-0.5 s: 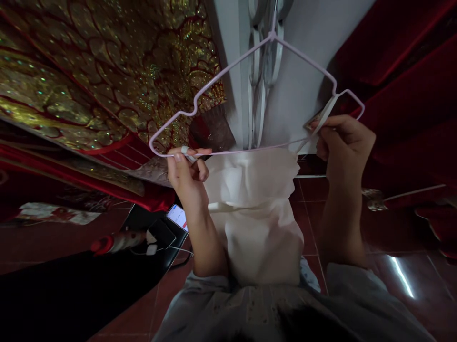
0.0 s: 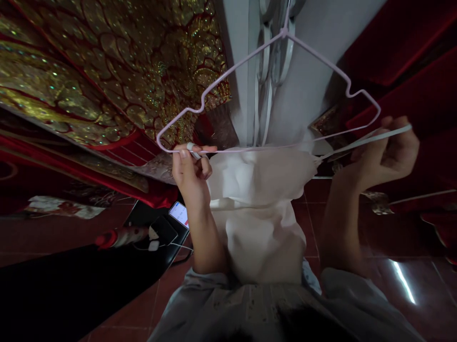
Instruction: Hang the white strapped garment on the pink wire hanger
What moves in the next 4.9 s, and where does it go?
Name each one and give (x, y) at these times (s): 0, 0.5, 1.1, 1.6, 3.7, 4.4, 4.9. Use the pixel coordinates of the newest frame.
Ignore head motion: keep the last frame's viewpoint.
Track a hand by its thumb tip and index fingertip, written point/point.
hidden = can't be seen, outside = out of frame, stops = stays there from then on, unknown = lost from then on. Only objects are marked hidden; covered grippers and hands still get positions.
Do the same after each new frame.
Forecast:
left hand: (185, 145)/(198, 156) (172, 128)/(193, 136) (187, 123)/(171, 109) (186, 136)/(194, 147) (196, 148)/(207, 158) (203, 147)/(210, 159) (198, 148)/(206, 160)
right hand: (338, 130)/(344, 108) (283, 158)/(290, 141) (280, 163)/(287, 147) (347, 136)/(383, 111) unknown

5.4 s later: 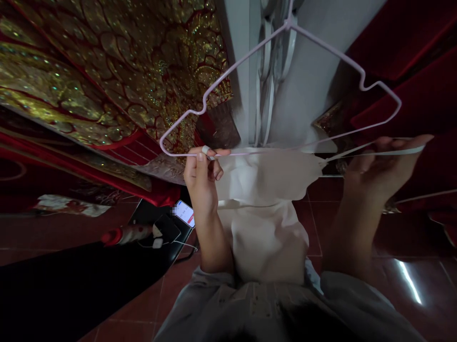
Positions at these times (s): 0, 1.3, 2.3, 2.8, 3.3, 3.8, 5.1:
pink wire hanger: (283, 97) (285, 97) (268, 99) (265, 98) (269, 99) (274, 98) (267, 97)
left hand: (201, 145)/(209, 160) (199, 116)/(192, 122) (189, 131)/(191, 134) (188, 130)/(189, 133) (193, 130)/(190, 129) (204, 144)/(193, 141) (207, 141)/(214, 150)

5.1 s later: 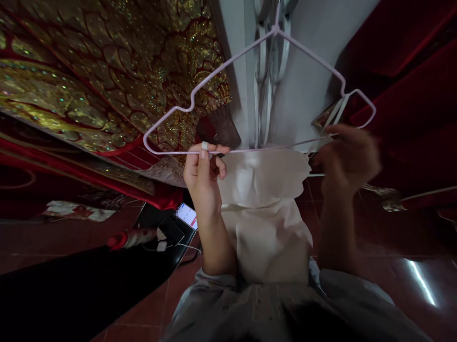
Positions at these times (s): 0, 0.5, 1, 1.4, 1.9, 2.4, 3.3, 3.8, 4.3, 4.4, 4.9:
pink wire hanger: (265, 99) (264, 98) (269, 98) (284, 98) (279, 101) (271, 100) (265, 101) (285, 93) (271, 95) (276, 92) (275, 98)
white strapped garment: (265, 209) (264, 209) (265, 209) (260, 209) (259, 212) (263, 211) (262, 211) (253, 208) (255, 209) (258, 209) (259, 205)
left hand: (207, 144)/(214, 152) (205, 145)/(212, 155) (209, 147)/(216, 154) (175, 154)/(175, 148) (203, 122)/(195, 120) (184, 142)/(198, 152) (180, 143)/(199, 150) (136, 134)/(137, 118) (178, 144)/(198, 156) (180, 145)/(199, 157) (176, 143)/(196, 157)
right hand: (318, 146)/(321, 128) (330, 124)/(335, 100) (382, 130)/(381, 122) (293, 155)/(298, 144) (289, 161)/(295, 147) (322, 147)/(336, 130) (274, 169)/(275, 148) (282, 160)/(281, 144) (334, 143)/(345, 118) (336, 139)/(339, 120) (362, 117)/(420, 74)

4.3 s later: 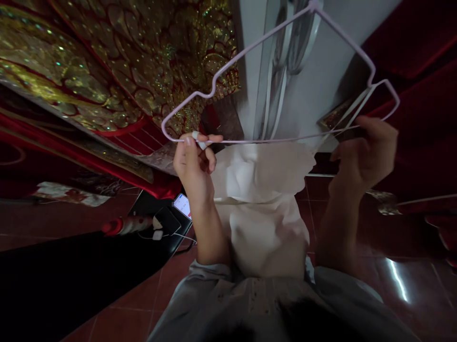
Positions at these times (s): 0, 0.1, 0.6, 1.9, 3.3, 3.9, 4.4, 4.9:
pink wire hanger: (293, 83) (298, 81) (293, 88) (295, 90) (286, 91) (292, 88) (288, 90) (306, 92)
left hand: (187, 129)/(206, 145) (189, 130)/(206, 146) (184, 128)/(203, 145) (195, 112)/(176, 96) (199, 140)/(220, 146) (184, 128)/(203, 141) (190, 130)/(204, 145) (189, 126)/(203, 145)
right hand: (347, 142)/(363, 117) (349, 138)/(355, 118) (379, 117)/(447, 75) (295, 157)/(308, 131) (276, 162)/(278, 142) (300, 160)/(298, 145) (360, 115)/(383, 80) unknown

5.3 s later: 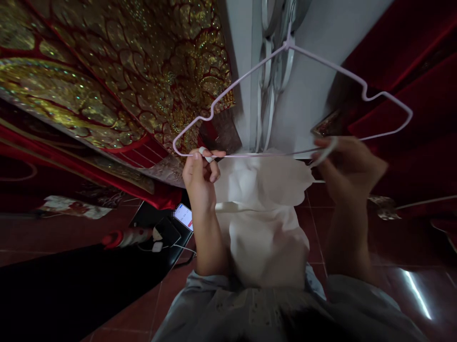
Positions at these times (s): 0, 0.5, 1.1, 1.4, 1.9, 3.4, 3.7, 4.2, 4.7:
pink wire hanger: (291, 106) (288, 107) (278, 109) (265, 107) (269, 109) (266, 108) (269, 107) (278, 101) (285, 104)
left hand: (196, 146)/(207, 159) (179, 147)/(166, 139) (193, 140)/(194, 142) (185, 137)/(194, 146) (192, 139)/(201, 150) (191, 141)/(205, 154) (194, 141)/(205, 155) stops
right hand: (318, 152)/(323, 145) (288, 163)/(291, 155) (278, 170)/(284, 160) (381, 134)/(397, 128) (364, 126)/(367, 119) (328, 144)/(321, 135) (313, 141)/(312, 136) (358, 113)/(397, 77) (369, 124)/(355, 114)

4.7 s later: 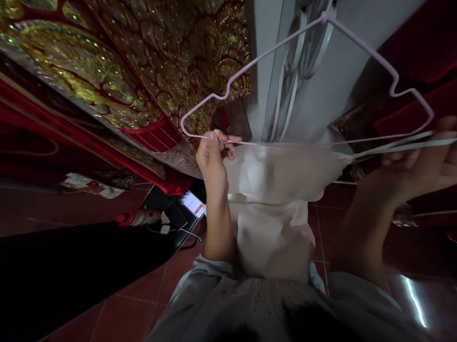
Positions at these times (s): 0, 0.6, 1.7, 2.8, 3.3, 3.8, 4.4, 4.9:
pink wire hanger: (313, 89) (313, 88) (293, 89) (307, 95) (305, 95) (311, 96) (301, 95) (306, 94)
left hand: (210, 123)/(221, 142) (202, 138)/(203, 130) (205, 128)/(213, 139) (214, 133)/(220, 144) (228, 142)/(236, 152) (165, 130)/(181, 121) (216, 137)/(218, 148) (209, 137)/(215, 145)
right hand: (412, 116)/(393, 105) (305, 156)/(310, 142) (345, 147)/(342, 146) (365, 123)/(369, 115) (279, 164)/(278, 147) (289, 159)/(286, 145) (345, 138)/(348, 127) (409, 102)/(456, 66)

